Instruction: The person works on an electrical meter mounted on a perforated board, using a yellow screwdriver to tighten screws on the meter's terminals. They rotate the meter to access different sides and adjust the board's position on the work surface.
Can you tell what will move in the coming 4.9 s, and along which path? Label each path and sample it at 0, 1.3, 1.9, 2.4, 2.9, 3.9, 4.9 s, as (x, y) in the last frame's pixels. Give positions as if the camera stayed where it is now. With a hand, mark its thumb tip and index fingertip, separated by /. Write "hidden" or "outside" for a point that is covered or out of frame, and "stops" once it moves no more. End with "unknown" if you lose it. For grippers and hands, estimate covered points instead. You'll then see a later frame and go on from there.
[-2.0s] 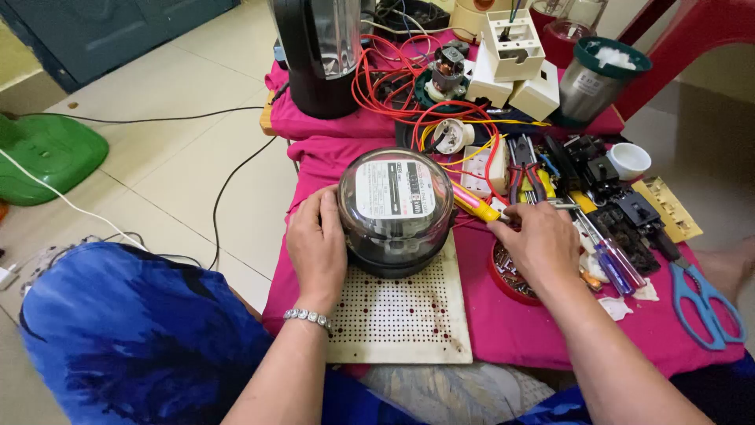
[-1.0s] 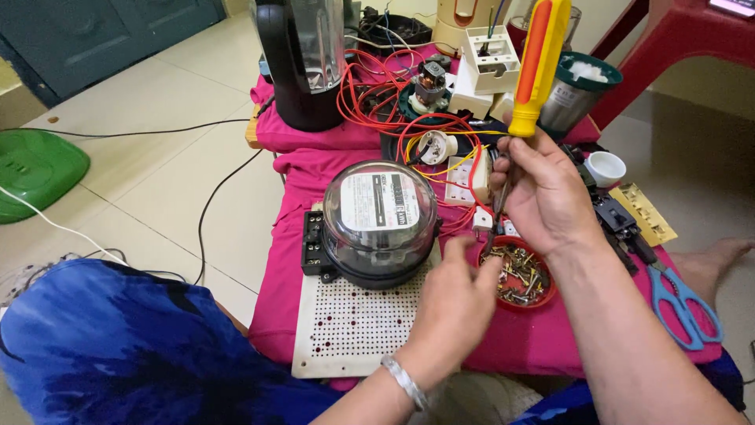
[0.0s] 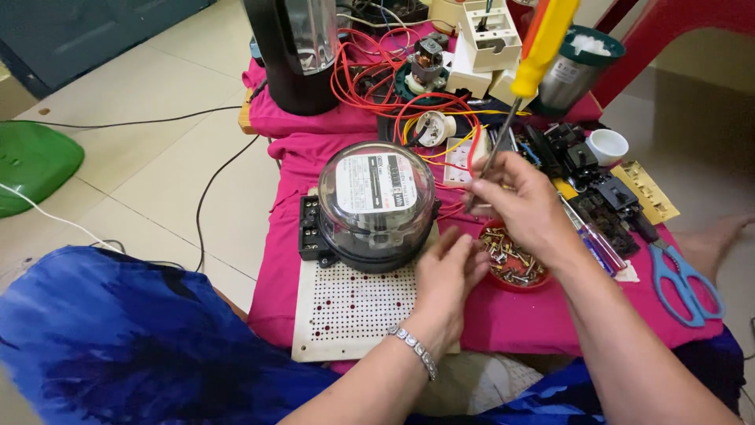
yellow and red screwdriver: (530, 73) (484, 75) (500, 80) (495, 75) (494, 70) (488, 78) (482, 82)
left hand: (464, 236)/(456, 230) (461, 223)/(448, 213) (456, 219)/(454, 212) (470, 188)/(465, 212) (488, 122)/(470, 114) (474, 128)/(471, 119) (478, 133)/(473, 120)
right hand: (476, 186)/(474, 167) (439, 178)/(442, 160) (437, 179)/(447, 169) (440, 176)/(449, 174) (451, 175)/(457, 177) (451, 159)/(448, 158) (454, 170)/(449, 168)

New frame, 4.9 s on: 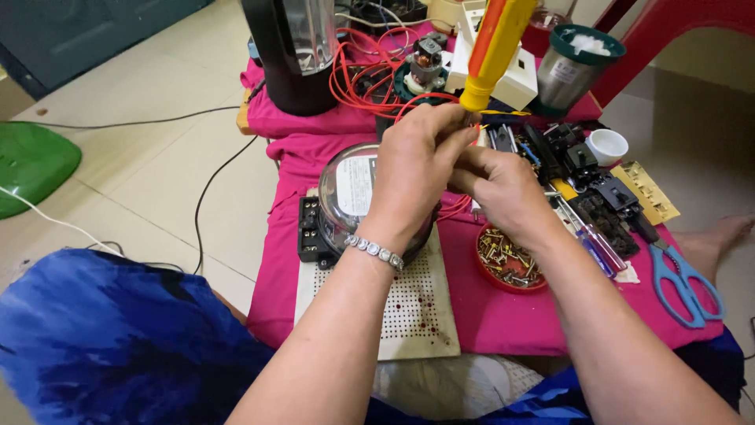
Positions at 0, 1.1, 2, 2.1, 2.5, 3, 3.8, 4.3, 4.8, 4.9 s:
left hand: (476, 136)/(470, 123) (476, 136)/(478, 129) (466, 141)/(465, 136) (473, 144)/(472, 135) (469, 146)/(479, 126) (472, 146)/(469, 130) (471, 147)/(474, 121) (481, 157)/(476, 127) (473, 154)/(479, 124) (471, 153)/(474, 116)

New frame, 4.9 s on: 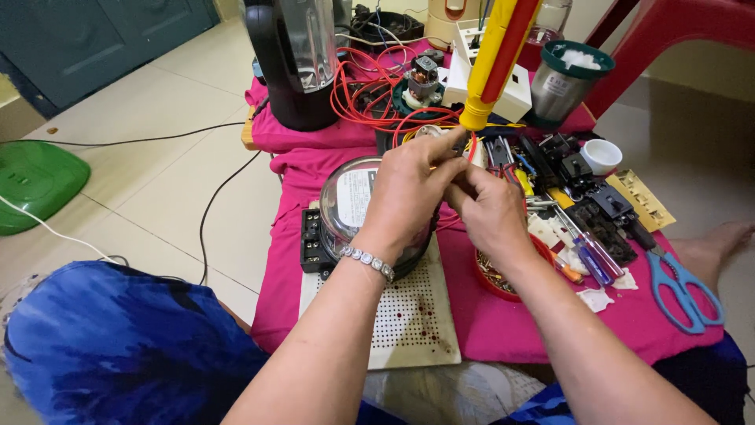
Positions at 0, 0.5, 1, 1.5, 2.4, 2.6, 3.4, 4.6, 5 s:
yellow and red screwdriver: (478, 106) (521, 106) (441, 62) (308, 99) (292, 104) (296, 103) (261, 101) (269, 243) (276, 166)
left hand: (463, 166)/(465, 131) (447, 144)/(454, 117) (304, 151)/(319, 140) (297, 163)/(293, 144) (291, 165)/(287, 145) (292, 165)/(288, 145) (268, 166)/(279, 154) (186, 211)/(173, 195) (226, 200)/(217, 187)
right hand: (448, 187)/(442, 182) (460, 182)/(460, 177) (378, 175)/(381, 173) (289, 193)/(294, 194) (299, 193)/(311, 195) (300, 193)/(309, 193) (294, 193)/(283, 197) (297, 324)/(303, 332) (305, 273)/(300, 281)

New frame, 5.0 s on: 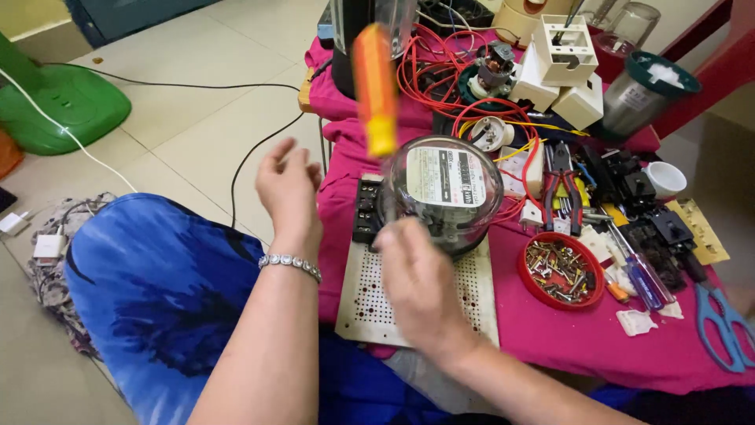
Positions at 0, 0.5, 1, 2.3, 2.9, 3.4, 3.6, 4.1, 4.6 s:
yellow and red screwdriver: (380, 128) (529, 211) (513, 220) (389, 146) (364, 78) (386, 67) (385, 66) (394, 69) (405, 72)
left hand: (302, 154)/(292, 140) (377, 194)/(371, 197) (378, 196)/(374, 197) (388, 148)/(387, 134) (369, 88)/(362, 53) (395, 80)/(388, 44) (394, 81)/(387, 45) (399, 91)/(393, 52) (398, 95)/(401, 68)
right hand: (388, 240)/(377, 247) (530, 284)/(513, 304) (520, 300)/(508, 321) (388, 240)/(381, 247) (421, 171)/(412, 161) (410, 173)/(400, 164) (409, 173)/(402, 164) (414, 155)/(405, 139) (413, 74)/(424, 4)

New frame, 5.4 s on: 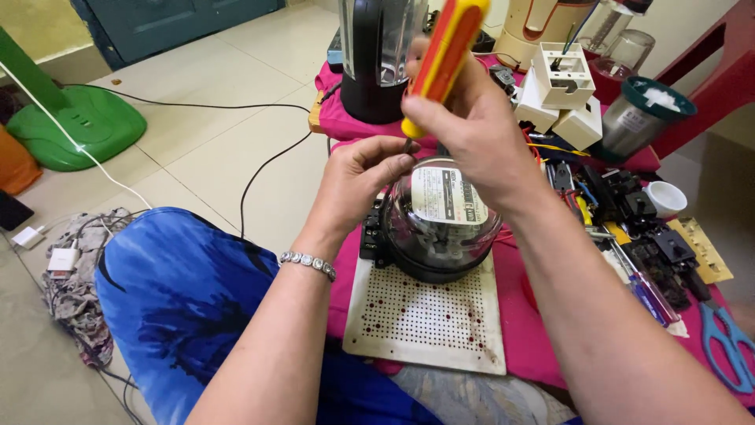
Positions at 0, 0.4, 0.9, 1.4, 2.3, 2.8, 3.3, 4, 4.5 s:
yellow and red screwdriver: (422, 109) (429, 105) (430, 105) (422, 105) (401, 105) (576, 50) (581, 235) (572, 243) (571, 244)
left hand: (406, 161)/(411, 144) (405, 162)/(413, 146) (401, 161)/(409, 148) (399, 167)/(408, 155) (376, 220)/(380, 212) (383, 223)/(382, 219) stops
right hand: (413, 106)/(420, 48) (410, 117)/(422, 70) (399, 126)/(427, 80) (393, 128)/(421, 102) (377, 137)/(393, 104) (527, 51)/(537, 30) (579, 255)/(592, 234) (570, 259)/(582, 241) (577, 261)/(587, 241)

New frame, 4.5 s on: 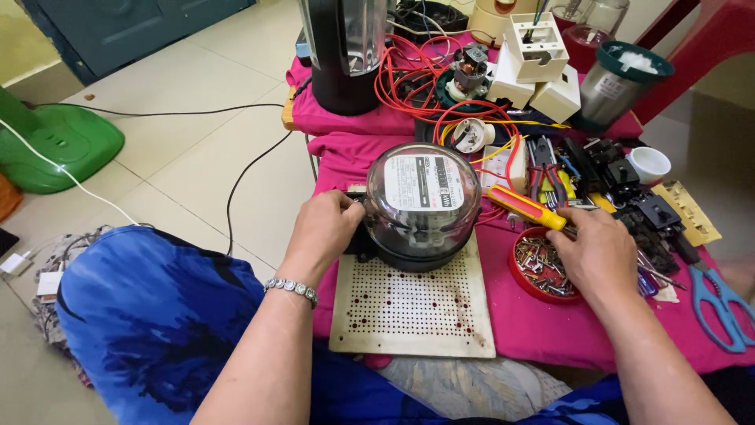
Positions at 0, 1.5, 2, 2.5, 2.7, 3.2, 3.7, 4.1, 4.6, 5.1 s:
electric meter with clear dome: (420, 205) (420, 202) (418, 204) (420, 204) (423, 198) (405, 177) (426, 177) (432, 187) (429, 187) (420, 184)
cream perforated board: (413, 295) (413, 295) (413, 295) (412, 295) (399, 293) (342, 259) (339, 220) (335, 168) (324, 159) (332, 156)
left hand: (354, 209)/(350, 215) (347, 216)/(342, 207) (349, 215)/(335, 239) (350, 216)/(350, 230) (345, 204)/(349, 213) (333, 143)/(332, 126) (377, 114)/(385, 93) (413, 121)/(423, 94) (449, 190)/(394, 126) (444, 222)/(354, 155)
right hand: (554, 234)/(563, 212) (428, 231)/(464, 152) (457, 155)/(457, 169) (448, 169)/(458, 185) (456, 161)/(467, 182) (462, 142)/(445, 176) (492, 167)/(445, 193) (523, 202)/(429, 203) (493, 201)/(425, 205) (495, 195)/(429, 194)

